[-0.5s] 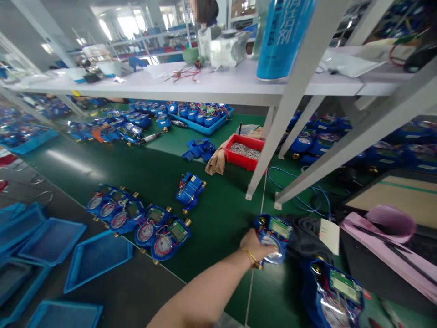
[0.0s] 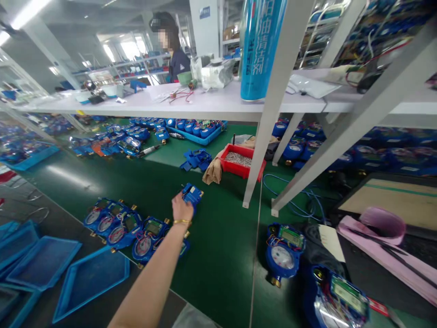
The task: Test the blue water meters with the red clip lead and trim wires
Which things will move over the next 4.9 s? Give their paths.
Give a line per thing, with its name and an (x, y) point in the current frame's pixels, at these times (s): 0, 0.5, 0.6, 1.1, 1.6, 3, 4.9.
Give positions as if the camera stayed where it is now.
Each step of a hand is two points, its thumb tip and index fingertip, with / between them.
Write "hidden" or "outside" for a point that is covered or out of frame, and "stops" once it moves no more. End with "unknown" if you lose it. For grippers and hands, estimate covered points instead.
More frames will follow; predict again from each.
blue-handled wire cutters: hidden hidden (294, 252) (309, 261) (299, 255) (240, 247) (316, 297)
blue water meter: (284, 251) (284, 251) (274, 241) (292, 256) (283, 249) (295, 241) (295, 241)
blue water meter: (190, 198) (196, 205) (199, 205) (226, 214) (243, 216) (244, 215) (267, 218)
left hand: (201, 200)/(195, 196) (195, 202)/(195, 201) (200, 203)/(201, 202) (226, 214)/(226, 210) (243, 214)/(237, 204) (237, 210)/(236, 212) (223, 249)/(219, 236)

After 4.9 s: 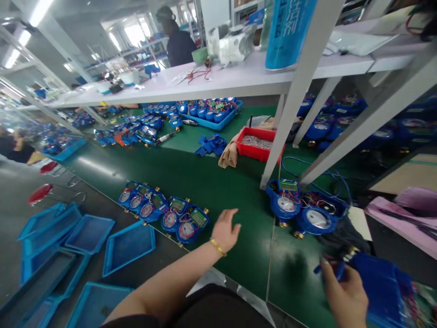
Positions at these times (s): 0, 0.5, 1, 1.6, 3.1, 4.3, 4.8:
blue-handled wire cutters: (333, 264) (289, 270) (292, 285) (336, 296) (324, 303) (296, 288) (281, 277)
blue water meter: (193, 224) (197, 227) (212, 232) (309, 266) (306, 266) (312, 267) (313, 269)
left hand: (241, 222)/(237, 211) (190, 230)/(186, 226) (208, 224)/(207, 224) (297, 262)/(292, 256) (303, 249)/(297, 241) (307, 248)/(299, 242) (313, 260)/(309, 252)
right hand: (322, 260)/(330, 268) (279, 268)/(281, 270) (280, 281)/(280, 283) (321, 285)/(326, 282) (310, 287)/(306, 284) (283, 287)/(287, 295) (272, 280)/(276, 284)

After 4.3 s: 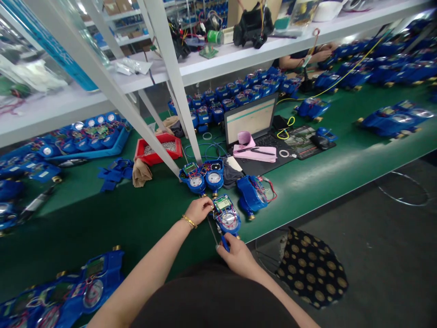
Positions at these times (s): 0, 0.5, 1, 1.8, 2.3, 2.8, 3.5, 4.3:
blue-handled wire cutters: (223, 237) (216, 238) (216, 240) (209, 234) (221, 262) (199, 251) (177, 241) (180, 252)
blue water meter: (99, 282) (99, 282) (99, 282) (99, 282) (99, 282) (102, 291) (163, 252) (156, 250)
left hand: (215, 206)/(213, 206) (220, 210)/(218, 207) (218, 215)/(216, 212) (216, 211)/(214, 210) (204, 217)/(201, 216) (96, 301)/(91, 302) (159, 257)/(159, 252) (162, 243)/(161, 240)
right hand: (216, 244)/(222, 247) (211, 247)/(216, 246) (210, 247)/(213, 249) (210, 223)/(206, 227) (225, 249)/(218, 261) unknown

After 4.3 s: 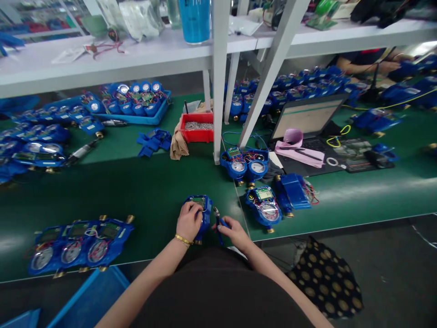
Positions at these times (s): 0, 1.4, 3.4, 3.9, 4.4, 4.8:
blue-handled wire cutters: (219, 223) (211, 231) hidden hidden (215, 232) (217, 233)
blue water meter: (199, 215) (200, 216) (210, 168) stops
blue water meter: (106, 242) (106, 242) (106, 242) (118, 249) (125, 245) (174, 225)
left hand: (204, 211)/(202, 208) (203, 209)/(200, 207) (137, 241)/(129, 231) (104, 263)/(99, 263) (117, 247)/(118, 248) (170, 230)/(169, 228)
right hand: (215, 225)/(214, 226) (207, 225)/(205, 226) unknown

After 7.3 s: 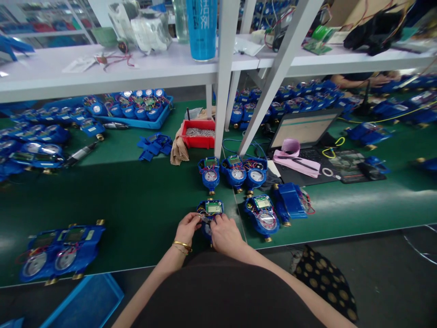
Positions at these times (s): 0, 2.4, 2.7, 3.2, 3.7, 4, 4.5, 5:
blue-handled wire cutters: (208, 220) hidden (155, 252) (163, 247) (149, 210) (150, 201) (143, 199) (139, 200)
blue water meter: (212, 216) (231, 226) stops
blue water meter: (74, 250) (94, 244) (132, 234) (130, 233) (131, 233) (128, 233) stops
left hand: (199, 212)/(200, 214) (93, 248)/(92, 247) (132, 239)/(132, 234) (128, 230)/(125, 219) (132, 225)/(132, 214) (127, 222)/(127, 216) (137, 225)/(135, 224) (133, 226)/(131, 226)

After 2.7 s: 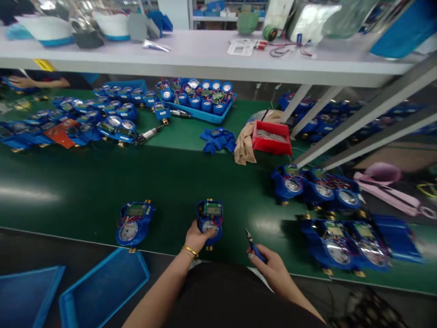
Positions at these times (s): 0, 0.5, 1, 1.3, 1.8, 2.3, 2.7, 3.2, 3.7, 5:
blue-handled wire cutters: (253, 247) (256, 243) (231, 200) (234, 192) (228, 188) (226, 188) (226, 186) (224, 186) (229, 191) hidden
blue water meter: (210, 220) (222, 218) (222, 218) (221, 219) (222, 219) (222, 218) (221, 218) (221, 219) (220, 221) hidden
left hand: (207, 224)/(204, 220) (212, 215)/(206, 203) (215, 211)/(213, 200) (213, 207)/(210, 201) (221, 212)/(217, 211) (217, 213)/(213, 212) (214, 212)/(211, 211) (220, 215)/(216, 214) (211, 213)/(207, 213) unknown
right hand: (251, 254)/(249, 257) (249, 246)/(250, 251) (225, 208)/(227, 202) (227, 201)/(230, 197) (223, 196)/(228, 195) (222, 195)/(227, 193) (222, 195)/(227, 193) (220, 195)/(225, 192) (222, 200)/(227, 197) unknown

